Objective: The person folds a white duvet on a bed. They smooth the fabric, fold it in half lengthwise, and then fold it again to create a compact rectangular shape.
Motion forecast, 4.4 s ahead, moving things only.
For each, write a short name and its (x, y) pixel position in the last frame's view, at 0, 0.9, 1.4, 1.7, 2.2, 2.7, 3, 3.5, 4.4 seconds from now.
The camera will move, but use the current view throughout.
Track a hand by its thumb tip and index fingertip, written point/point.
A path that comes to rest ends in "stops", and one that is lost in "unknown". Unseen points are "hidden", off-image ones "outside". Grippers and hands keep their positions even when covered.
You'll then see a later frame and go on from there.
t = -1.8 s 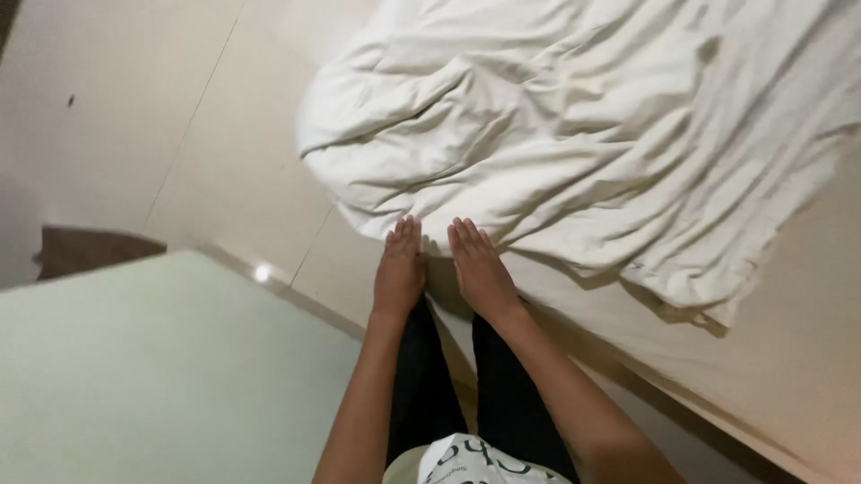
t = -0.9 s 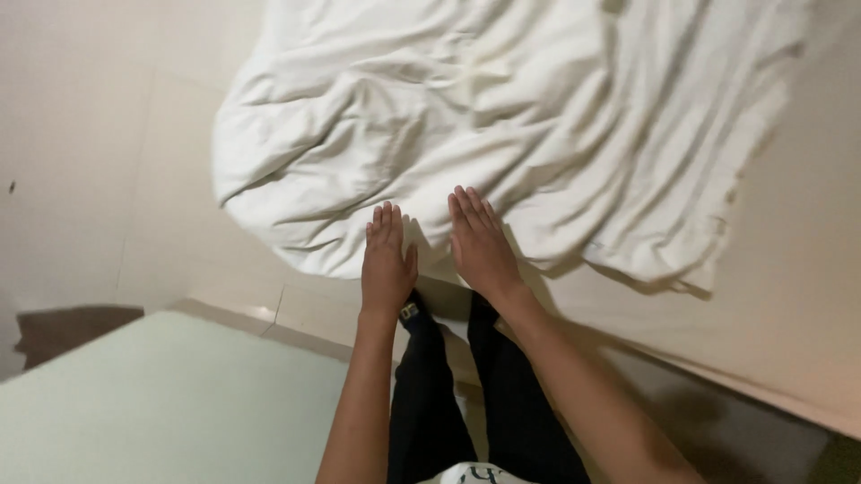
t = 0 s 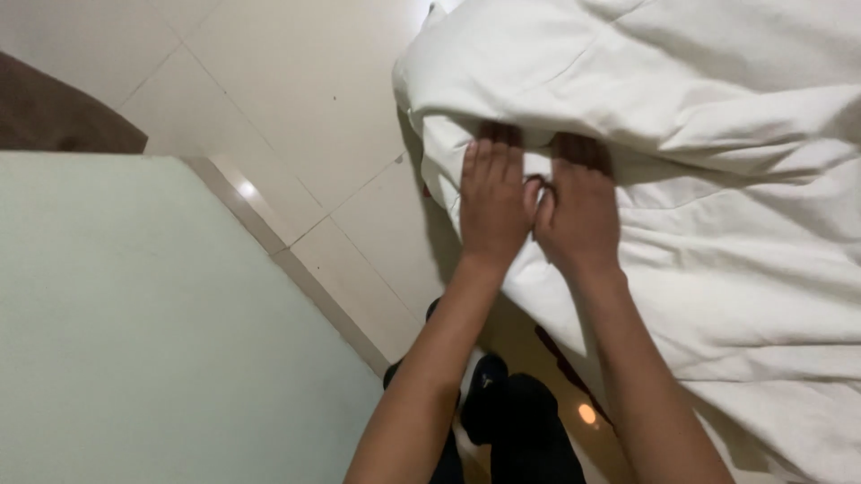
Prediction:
white duvet: (686, 175) (613, 198) outside outside outside outside outside outside outside
left hand: (537, 180)/(513, 145) (463, 123)/(422, 73) (490, 127)/(466, 85) (502, 156)/(462, 99) (492, 151)/(467, 119) (476, 136)/(436, 78) (391, 119)/(345, 63) (311, 84)/(300, 61) (334, 212)/(310, 177)
right hand: (547, 193)/(551, 162) (539, 119)/(543, 78) (549, 127)/(576, 118) (517, 136)/(573, 91) (513, 143)/(563, 103) (494, 200)/(514, 139) (440, 215)/(459, 135) (430, 176)/(419, 133) (464, 237)/(454, 192)

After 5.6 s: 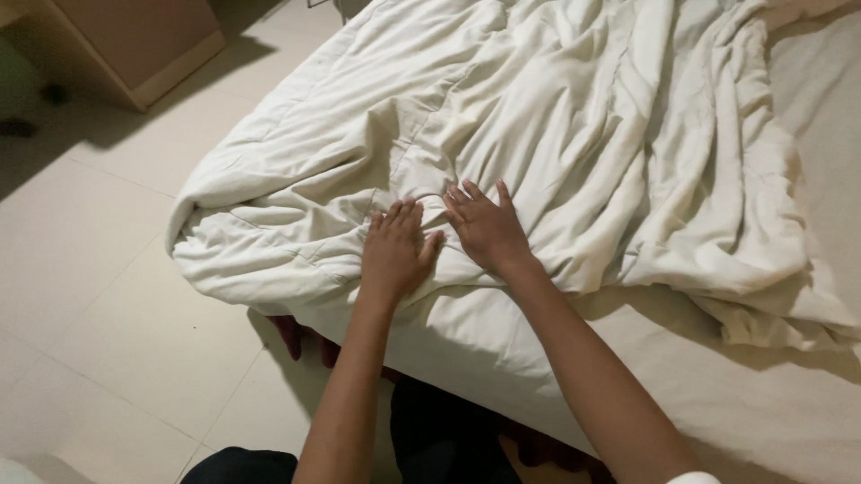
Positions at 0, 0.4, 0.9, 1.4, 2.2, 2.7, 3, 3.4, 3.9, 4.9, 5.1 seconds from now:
white duvet: (518, 128) (535, 125) (537, 120) (534, 125) (538, 149) (551, 158) (557, 150) (580, 176) (582, 160) (556, 142) (553, 134)
left hand: (439, 234)/(417, 204) (444, 232)/(429, 195) (445, 236)/(410, 208) (427, 247)/(419, 241) (495, 275)/(484, 231) (529, 319)/(530, 262) (519, 329)/(530, 298) (631, 398)/(632, 351) (626, 377)/(634, 333) (323, 305)/(318, 281) (323, 311)/(319, 294)
right hand: (450, 214)/(447, 196) (458, 209)/(472, 175) (453, 229)/(484, 187) (465, 235)/(464, 228) (524, 249)/(534, 205) (535, 291)/(558, 231) (545, 327)/(544, 274) (657, 361)/(620, 325) (671, 357)/(649, 299) (393, 296)/(370, 254) (393, 299)/(371, 261)

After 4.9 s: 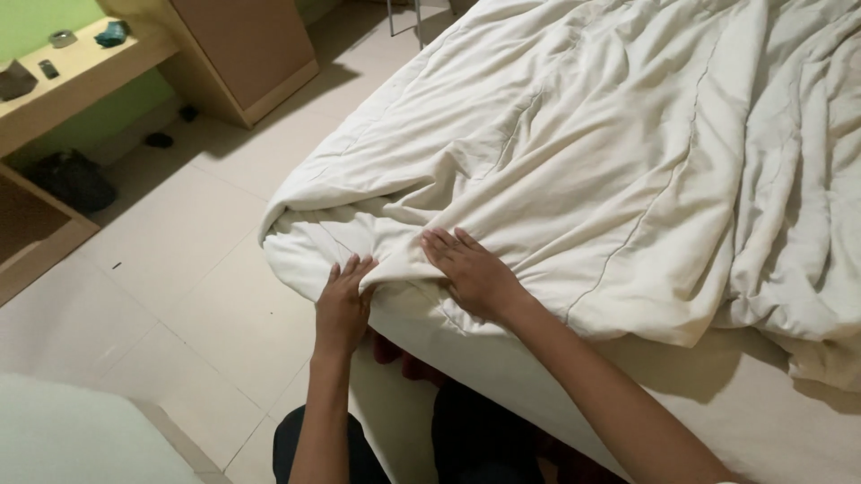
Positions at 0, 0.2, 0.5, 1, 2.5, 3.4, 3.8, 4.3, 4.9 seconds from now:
white duvet: (605, 155) (603, 148) (585, 147) (522, 168) (522, 189) (585, 186) (580, 195) (552, 204) (586, 190)
left hand: (376, 283)/(375, 261) (376, 287)/(374, 273) (375, 292)/(372, 276) (364, 269)/(334, 249) (328, 326)/(318, 321) (425, 271)/(411, 245) (459, 285)/(441, 259) (499, 259)/(475, 228) (508, 240)/(481, 213)
right hand: (439, 280)/(424, 241) (439, 284)/(423, 247) (436, 285)/(422, 249) (372, 284)/(383, 234) (361, 325)/(350, 306) (448, 263)/(461, 229) (488, 281)/(498, 248) (523, 274)/(532, 240) (518, 227)/(519, 204)

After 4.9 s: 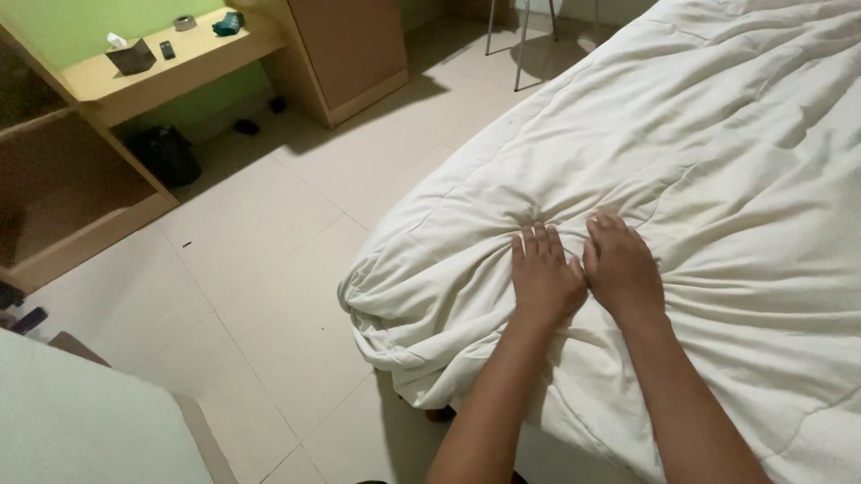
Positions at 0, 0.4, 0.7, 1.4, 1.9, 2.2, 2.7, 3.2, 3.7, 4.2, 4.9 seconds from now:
white duvet: (673, 215) (670, 230) (654, 243) (687, 157) stops
left hand: (573, 256)/(546, 225) (570, 251)/(547, 222) (547, 259)/(532, 222) (452, 219)/(428, 192) (534, 149)/(492, 107) (694, 138)/(626, 84) (841, 95)/(760, 33) outside outside outside outside
right hand: (588, 243)/(592, 220) (589, 247)/(592, 225) (575, 260)/(579, 242) (464, 200)/(459, 168) (593, 98)/(581, 55) (800, 33)/outside outside outside unknown

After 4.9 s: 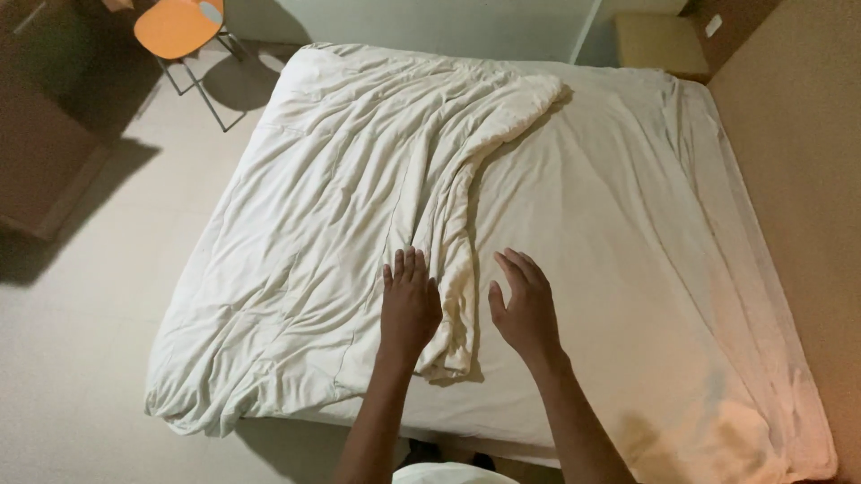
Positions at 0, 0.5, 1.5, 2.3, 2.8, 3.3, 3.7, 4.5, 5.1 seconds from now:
white duvet: (343, 215) (343, 215) (343, 215) (343, 215) (343, 215) (330, 348) (304, 399) (230, 320) (302, 234)
left hand: (431, 280)/(417, 252) (431, 274)/(419, 245) (440, 276)/(417, 254) (425, 292)/(406, 277) (413, 291)/(389, 281) (411, 320)/(389, 300) (412, 337)/(385, 327) (386, 300)/(366, 289) (416, 279)/(393, 262)
right hand: (494, 283)/(499, 255) (486, 270)/(487, 242) (482, 246)/(472, 221) (444, 258)/(434, 242) (431, 275)/(418, 261) (436, 292)/(425, 292) (414, 312)/(405, 314) (402, 273)/(391, 271) (447, 272)/(438, 253)

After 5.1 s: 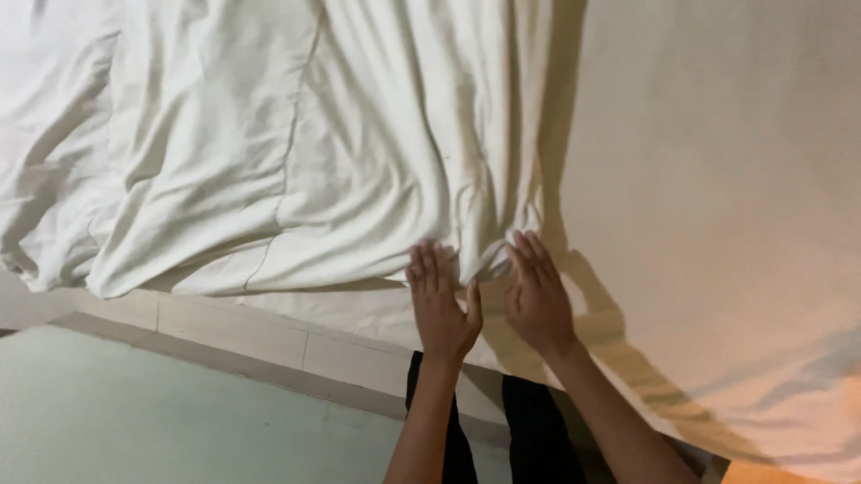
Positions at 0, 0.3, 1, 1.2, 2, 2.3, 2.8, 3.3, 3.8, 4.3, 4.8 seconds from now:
white duvet: (282, 134) (210, 178) (127, 352) (94, 365) (79, 365) outside (7, 397) (106, 423) (161, 462) (170, 457) (267, 392)
left hand: (466, 277)/(433, 242) (403, 318)/(371, 290) (357, 387)/(341, 357) (342, 385)/(319, 357) (336, 377)/(307, 351) (280, 375)/(250, 345) (282, 387)/(252, 373) (365, 407)/(319, 400) (360, 444)/(310, 473) (397, 430)/(368, 420) (479, 445)/(459, 430)
right hand: (518, 278)/(511, 243) (430, 325)/(417, 284) (410, 340)/(383, 328) (397, 335)/(369, 323) (372, 319)/(341, 301) (315, 310)/(278, 295) (302, 335)/(283, 315) (365, 388)/(357, 346) (389, 417)/(363, 402) (429, 416)/(405, 395) (513, 437)/(487, 412)

